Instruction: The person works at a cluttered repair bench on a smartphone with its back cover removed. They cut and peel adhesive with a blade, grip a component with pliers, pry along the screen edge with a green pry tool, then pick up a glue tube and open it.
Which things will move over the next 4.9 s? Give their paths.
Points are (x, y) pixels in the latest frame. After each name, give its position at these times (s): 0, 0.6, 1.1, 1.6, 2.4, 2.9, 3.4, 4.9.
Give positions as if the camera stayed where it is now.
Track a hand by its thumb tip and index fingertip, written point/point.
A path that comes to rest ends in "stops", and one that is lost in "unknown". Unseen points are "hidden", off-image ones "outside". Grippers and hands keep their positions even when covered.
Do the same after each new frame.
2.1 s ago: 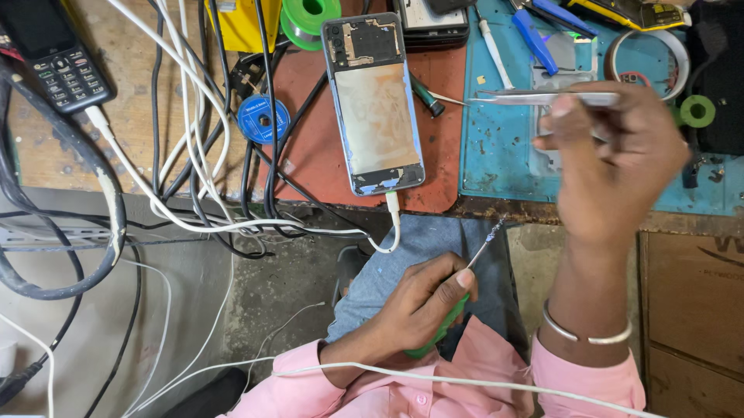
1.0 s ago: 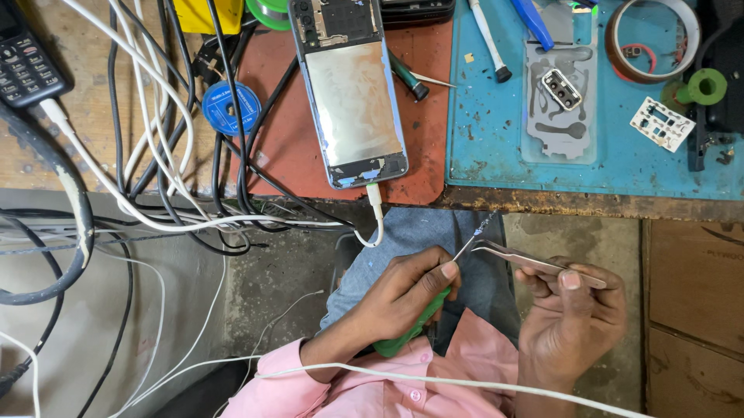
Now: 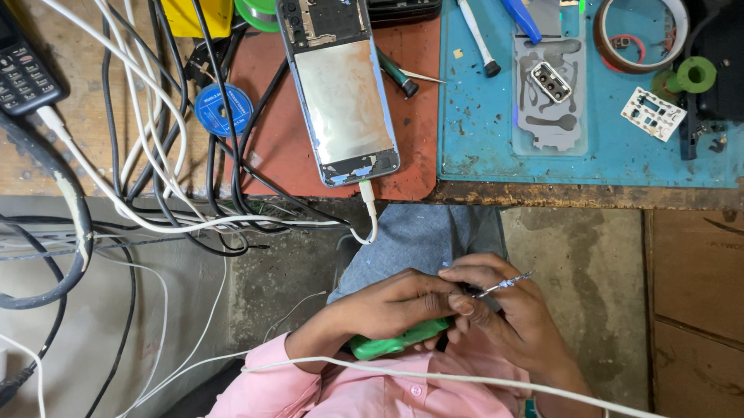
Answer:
green rotary glue-removal tool: (416, 332) (402, 347) (396, 363) (333, 373) (396, 325) (398, 328) (393, 324) (388, 334)
curved metal tweezers: (479, 297) (462, 337) hidden hidden (492, 298) (476, 309) (504, 284) (453, 316)
left hand: (455, 300)/(467, 323) (430, 349)/(421, 354) (437, 392)/(434, 385) (422, 416)/(416, 410) (425, 315)/(411, 335) (429, 330)/(412, 338) (424, 316)/(409, 329) (426, 341)/(414, 343)
right hand: (461, 304)/(449, 277) (480, 360)/(458, 352) (484, 369)/(482, 398) (530, 400)/(501, 405) (517, 276)/(486, 276) (489, 284)/(454, 283) (505, 265)/(471, 262) (447, 328)/(436, 311)

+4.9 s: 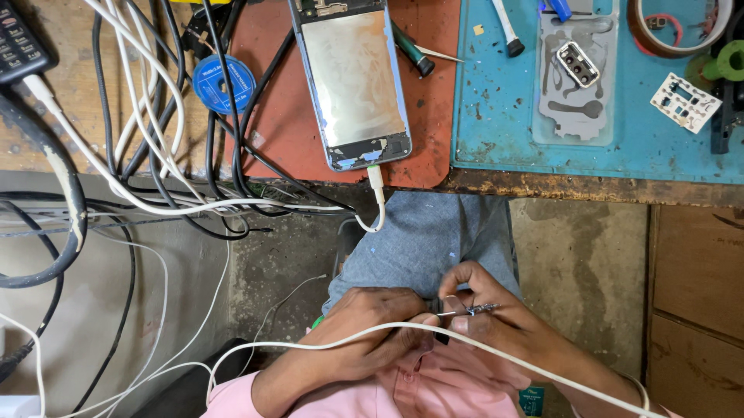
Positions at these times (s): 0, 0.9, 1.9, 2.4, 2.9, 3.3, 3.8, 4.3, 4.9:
green rotary glue-removal tool: (389, 323) hidden (428, 294) (436, 288) (440, 281) (442, 280) (441, 280) (453, 312) (453, 301)
curved metal tweezers: (456, 307) hidden (622, 273) (556, 221) (525, 171) (497, 156) (523, 179) (664, 124) (672, 125)
left hand: (428, 331)/(416, 332) (365, 363)/(358, 364) (439, 238)/(454, 262) (447, 218)/(466, 237) (450, 212)/(473, 224) (451, 214)/(475, 209) (454, 216)/(477, 213) (492, 313)/(510, 299) (443, 277)/(462, 265)
right hand: (450, 319)/(438, 301) (527, 394)/(530, 390) (608, 270)/(589, 240) (546, 228)/(551, 201) (509, 176)/(525, 148) (484, 167)/(493, 146) (511, 182)/(526, 162) (665, 160)/(679, 131) (436, 319)/(427, 277)

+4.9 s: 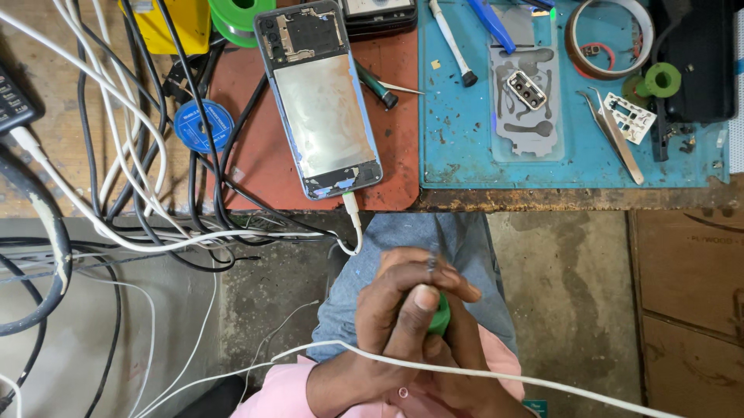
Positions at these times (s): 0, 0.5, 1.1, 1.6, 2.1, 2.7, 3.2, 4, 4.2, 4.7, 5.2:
green rotary glue-removal tool: (438, 316) (431, 326) (446, 314) (482, 319) (485, 327) (444, 332) (446, 286) (405, 299) (407, 304) (412, 301) (416, 302)
blue-handled cutting pliers: (501, 15) (501, 15) (501, 15) (501, 15) (501, 15) (501, 15) (483, 2) (432, 213) (422, 224) (418, 238) (414, 238)
left hand: (424, 293)/(442, 279) (399, 251)/(421, 261) (421, 260)/(435, 241) (439, 282)/(436, 271) (408, 285)/(407, 287) (435, 270)/(457, 290) (412, 211)/(402, 150) (373, 229)/(358, 161) (386, 238)/(374, 167) (396, 238)/(377, 171) (402, 242)/(383, 176)
right hand: (425, 335)/(414, 295) (434, 349)/(424, 301) (447, 337)/(445, 290) (475, 340)/(488, 294) (486, 348)/(492, 304) (464, 333)/(460, 295) (499, 32)/outside (454, 207)/(439, 173) (438, 221)/(432, 181) (430, 232)/(434, 186) (428, 233)/(432, 184)

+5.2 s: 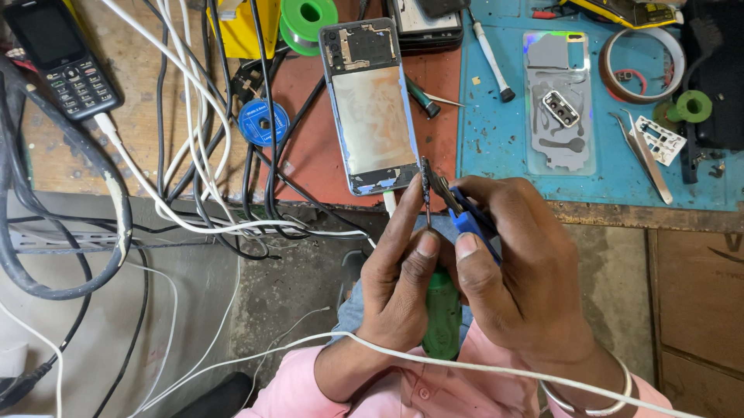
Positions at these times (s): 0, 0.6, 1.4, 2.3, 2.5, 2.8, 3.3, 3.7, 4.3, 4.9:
green rotary glue-removal tool: (441, 302) (433, 311) (423, 314) (428, 315) (434, 334) (435, 338) (435, 334) (431, 335) (421, 343) (446, 314)
blue-handled cutting pliers: (467, 222) (467, 247) (452, 260) (471, 253) (483, 251) (501, 249) (473, 261) (485, 262) (508, 285) (498, 276)
left hand: (431, 244)/(416, 180) (422, 258)/(412, 186) (415, 267)/(403, 203) (421, 275)/(416, 214) (436, 284)/(443, 224) (430, 274)/(440, 203) (434, 278)/(439, 210) (435, 287)/(444, 221) (432, 273)/(456, 221) (452, 266)/(456, 213)
right hand: (463, 232)/(466, 188) (459, 256)/(462, 188) (438, 282)/(467, 193) (461, 253)/(478, 204) (650, 193)/(630, 150) (480, 262)/(491, 199) (456, 279)/(477, 201) (480, 257)/(500, 205) (486, 303)/(479, 238) (473, 286)/(495, 222)

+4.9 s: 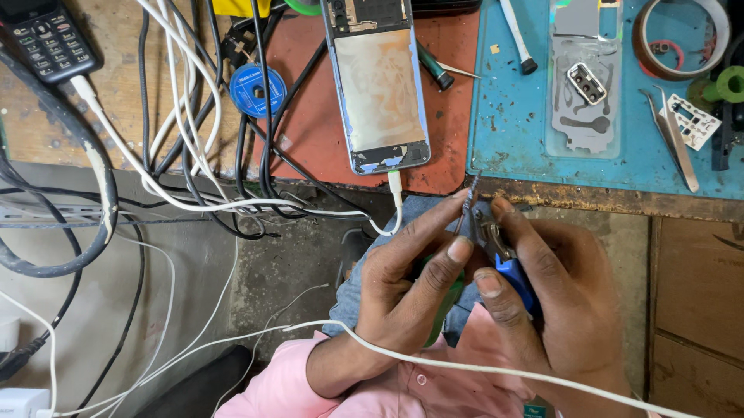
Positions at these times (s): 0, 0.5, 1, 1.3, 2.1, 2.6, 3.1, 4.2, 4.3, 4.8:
green rotary glue-removal tool: (449, 302) (447, 304) (449, 305) (451, 313) (453, 312) (442, 327) (447, 326) (441, 334) (440, 332) (453, 316)
blue-handled cutting pliers: (508, 267) (492, 269) (490, 274) (486, 269) (490, 276) (502, 269) (505, 264) (502, 268) (509, 269) (509, 278)
left hand: (457, 253)/(464, 196) (457, 253)/(457, 195) (457, 255)/(453, 200) (460, 255)/(453, 194) (463, 263)/(456, 206) (458, 273)/(473, 213) (463, 269)/(471, 197) (463, 278)/(473, 212) (462, 277)/(471, 211) (457, 272)/(462, 214)
right hand: (478, 274)/(506, 208) (466, 278)/(494, 210) (464, 274)/(483, 214) (464, 271)/(479, 210) (467, 277)/(487, 212) (515, 274)/(475, 244) (487, 270)/(493, 209) (521, 274)/(478, 248) (499, 280)/(485, 233) (466, 277)/(515, 206)

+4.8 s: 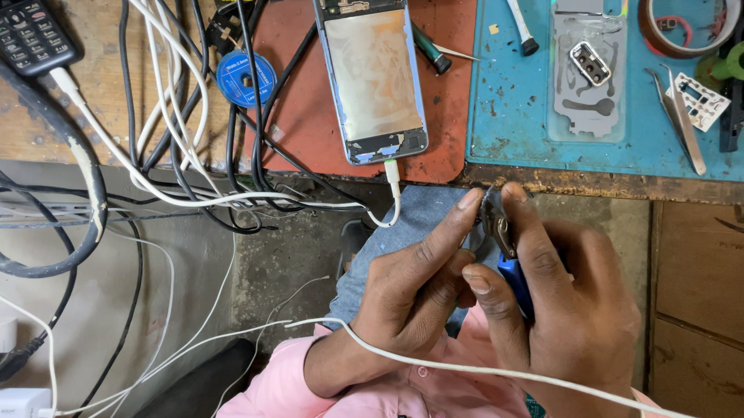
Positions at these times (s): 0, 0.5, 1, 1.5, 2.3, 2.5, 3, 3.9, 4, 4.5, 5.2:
green rotary glue-removal tool: (453, 308) (437, 322) (439, 315) (442, 319) (437, 325) (428, 330) (444, 318) (458, 319) (454, 328) (428, 337) (459, 302)
blue-handled cutting pliers: (510, 268) (496, 247) (496, 263) (487, 270) (490, 254) (495, 252) (494, 260) (498, 277) (500, 276) (497, 257) (492, 279)
left hand: (458, 263)/(462, 204) (454, 255)/(467, 184) (452, 248)/(458, 177) (458, 250)/(451, 178) (448, 252)/(462, 181) (443, 247)/(466, 182) (455, 246)/(460, 177) (471, 270)/(456, 201) (468, 270)/(457, 198) (450, 254)/(473, 189) (478, 274)/(452, 202)
right hand: (467, 268)/(516, 195) (513, 249)/(476, 223) (465, 280)/(482, 202) (443, 293)/(487, 204) (507, 260)/(465, 236) (530, 245)/(479, 235) (469, 275)/(486, 200) (464, 278)/(485, 221) (467, 275)/(483, 224) (521, 260)/(477, 238) (450, 284)/(493, 206)

